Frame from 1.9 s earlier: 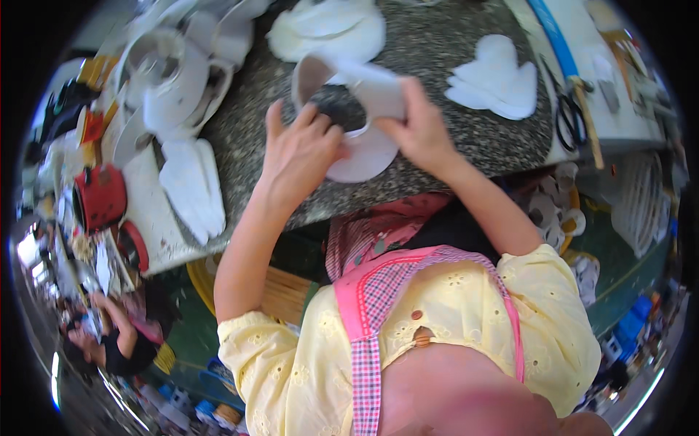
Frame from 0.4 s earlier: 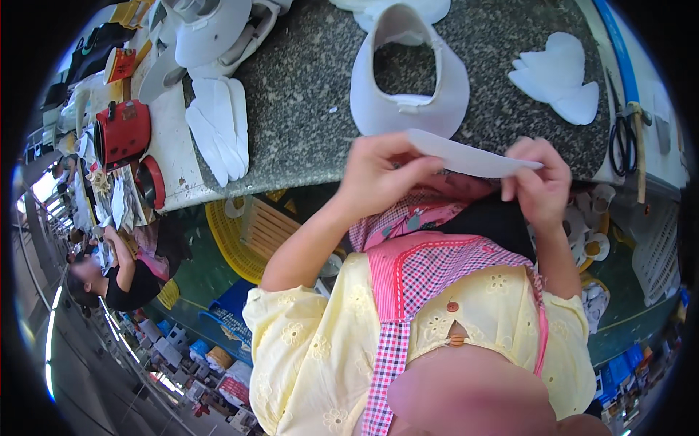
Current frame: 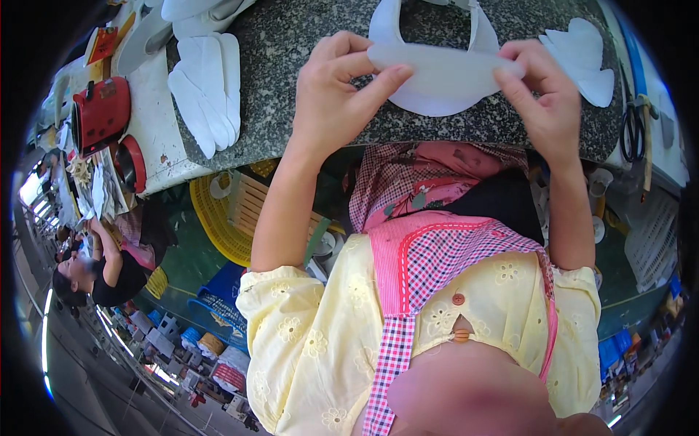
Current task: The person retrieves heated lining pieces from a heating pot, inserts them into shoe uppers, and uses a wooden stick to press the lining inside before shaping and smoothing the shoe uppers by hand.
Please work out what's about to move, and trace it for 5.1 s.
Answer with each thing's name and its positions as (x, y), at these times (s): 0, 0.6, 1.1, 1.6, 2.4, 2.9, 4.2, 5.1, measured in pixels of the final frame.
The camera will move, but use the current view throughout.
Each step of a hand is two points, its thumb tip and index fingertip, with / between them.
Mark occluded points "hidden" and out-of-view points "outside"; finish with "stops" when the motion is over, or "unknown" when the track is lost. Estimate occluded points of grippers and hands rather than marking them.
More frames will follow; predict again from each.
white shoe upper with rhinestone bow: (435, 38) (435, 38) (435, 38) (435, 38) (435, 38) (435, 38) (489, 100) (478, 54)
long white lining piece: (442, 72) (561, 47) (512, 70) (518, 78) (488, 67) (436, 88) hidden hidden
left hand: (405, 74)/(393, 70) (453, 113)/(461, 101) (450, 99)/(450, 92) (438, 123)/(435, 117) (427, 142)/(419, 104) (397, 78)/(379, 80) (384, 138)/(364, 75) (485, 84)/(473, 73)
right hand: (505, 68)/(515, 75) (589, 86)/(557, 49) (562, 97)/(546, 88) (565, 102)/(552, 91) (541, 86)/(522, 77) (477, 89)/(483, 80) (549, 75)/(525, 38) (498, 58)/(500, 40)

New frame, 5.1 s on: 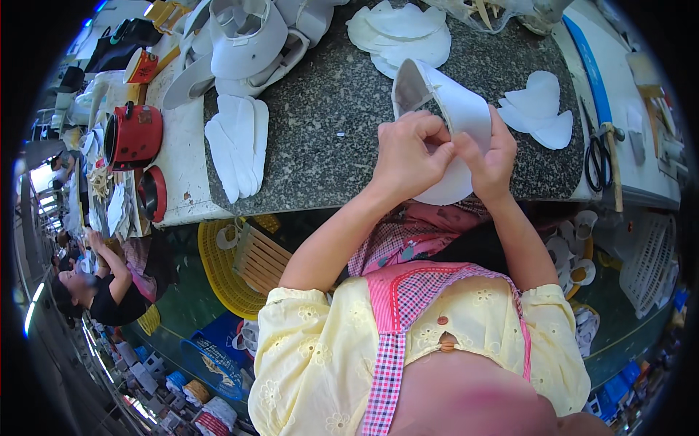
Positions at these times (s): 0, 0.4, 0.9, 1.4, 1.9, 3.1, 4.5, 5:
white shoe upper with rhinestone bow: (448, 125) (440, 136) (442, 134) (445, 158) (461, 115) (425, 104) (493, 180) (463, 115)
left hand: (454, 149)/(445, 141) (428, 109)/(421, 99) (425, 105)/(412, 107) (406, 125)/(413, 102) (414, 120)/(418, 78) (363, 78)/(380, 71) (420, 200)/(434, 190) (441, 167)/(440, 151)
right hand: (459, 127)/(462, 112) (455, 129)/(451, 118) (450, 143)/(452, 120) (460, 160)/(455, 134) (443, 113)/(433, 104) (465, 110)/(458, 88) (456, 193)/(455, 155) (459, 177)/(457, 153)

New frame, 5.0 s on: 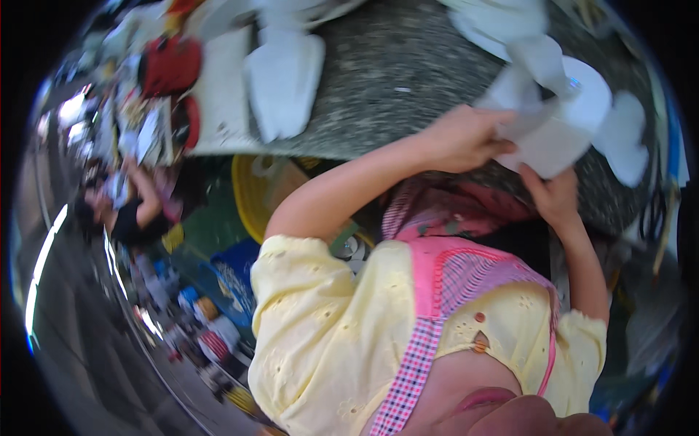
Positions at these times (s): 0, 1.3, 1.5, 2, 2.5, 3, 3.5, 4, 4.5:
white shoe upper with rhinestone bow: (548, 107) (521, 101) (521, 101) (521, 101) (521, 101) (521, 101) (521, 101) (521, 101) (515, 81)
long white lining piece: hidden (129, 76) (148, 69) (164, 57) (154, 57) (138, 105) outside (610, 32) (584, 166)
left hand: (507, 153)/(510, 133) (110, 92)/(115, 88) (134, 74)/(137, 73) (163, 56)/(161, 58) (140, 67)/(138, 72) (133, 117)/(136, 107) unknown
right hand: (522, 167)/(527, 141) (345, 151)/(313, 115) (346, 155)/(311, 116) (344, 159)/(312, 118) (344, 159)/(311, 120) (324, 162)/(292, 132) unknown

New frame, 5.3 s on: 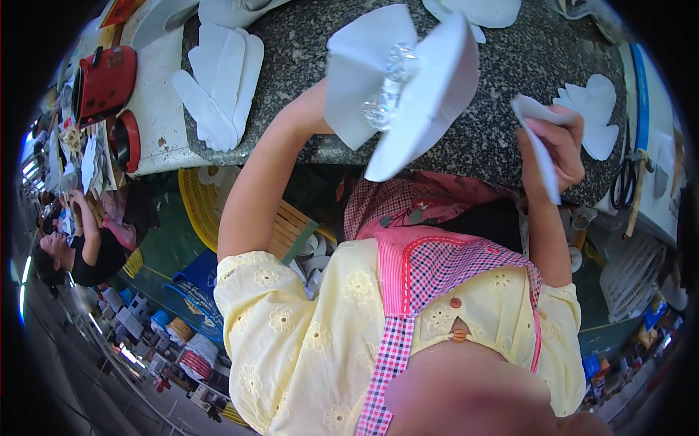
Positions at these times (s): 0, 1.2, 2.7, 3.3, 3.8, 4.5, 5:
white shoe upper with rhinestone bow: (404, 93) (418, 81) (450, 61) (458, 64) (467, 71) (420, 71) (414, 68)
long white lining piece: (540, 142) (412, 147) (444, 117) (449, 96) (440, 124) (428, 103) (427, 95)
left hand: (374, 108)/(382, 110) (386, 117)/(406, 84) (397, 124)/(420, 92) (397, 123)/(418, 93) (368, 102)/(381, 68) (411, 148)/(417, 137) (419, 149)/(424, 132)
right hand: (508, 127)/(526, 116) (435, 118)/(441, 107) (454, 78)/(471, 74) (460, 72)/(468, 55) (448, 135)/(445, 106) (451, 120)/(439, 87) (450, 105)/(452, 96)

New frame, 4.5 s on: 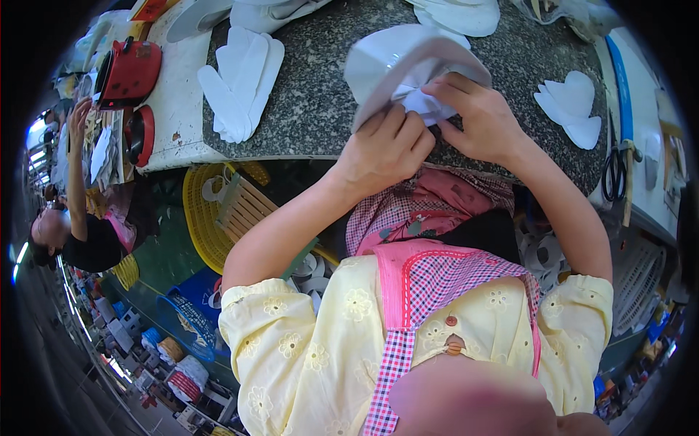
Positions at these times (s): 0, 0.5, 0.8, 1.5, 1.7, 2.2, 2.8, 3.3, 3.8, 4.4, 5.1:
white shoe upper with rhinestone bow: (415, 71) (413, 70) (425, 66) (450, 68) (436, 68) (412, 94) (414, 90) (419, 86) (454, 51) (498, 58) (461, 73)
long white lining piece: (424, 104) (423, 97) (437, 93) (455, 98) (447, 94) hidden hidden hidden hidden hidden hidden
wooden-handled hammer: (629, 183) (629, 183) (629, 183) (629, 183) (629, 183) (629, 183) (629, 183) (629, 183) (629, 183) (629, 183) (628, 164)
left hand: (409, 145)/(415, 133) (417, 147)/(420, 129) (428, 126)/(431, 101) (432, 136)/(429, 122) (429, 134)/(428, 123) (413, 158)/(429, 131) (414, 152)/(425, 128) (424, 146)/(426, 130) (463, 95)/(430, 40) (491, 75)/(477, 34) (429, 121)/(441, 101)
right hand: (445, 119)/(433, 89) (443, 106)/(444, 97) (447, 83)/(455, 79) (463, 77)/(470, 77) (459, 92)/(466, 88) (458, 124)/(450, 111) (465, 127)/(449, 108) (475, 127)/(461, 111) (503, 64)/(480, 47) (530, 108)/(528, 67) (625, 165)/(628, 162)

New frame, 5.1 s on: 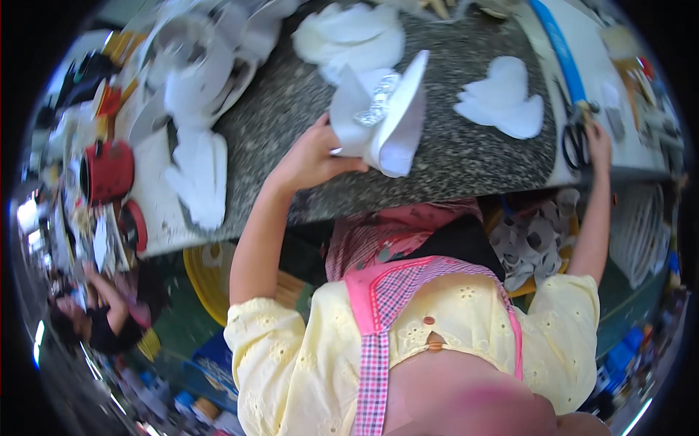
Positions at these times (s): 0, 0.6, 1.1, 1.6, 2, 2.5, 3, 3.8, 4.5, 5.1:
white shoe upper with rhinestone bow: (380, 114) (382, 139) (369, 106) (410, 89) (380, 91) (404, 82) (395, 90) (359, 134) (353, 149) (352, 146)
wooden-handled hammer: (588, 120) (436, 180) (556, 101) (588, 128) stops
flat wooden stick: hidden hidden hidden hidden hidden hidden (435, 8) (358, 184) (361, 156) (360, 154)
left hand: (363, 172)/(370, 148) (358, 171)/(369, 156) (356, 160)/(360, 144) (371, 78)/(390, 69) (369, 96)/(376, 82) (405, 126)/(404, 98) (371, 144)/(383, 119) (329, 170)/(331, 141) (333, 188)/(343, 163) (334, 191)/(345, 164)
right hand: (585, 123)/(587, 118) (433, 182)/(436, 166) (546, 118)/(545, 105) (501, 111)/(480, 81) (409, 125)/(395, 112) (407, 140)/(402, 115) (439, 13)/(445, 10) (389, 165)/(377, 157) (383, 144)/(371, 137) (385, 145)/(371, 138)

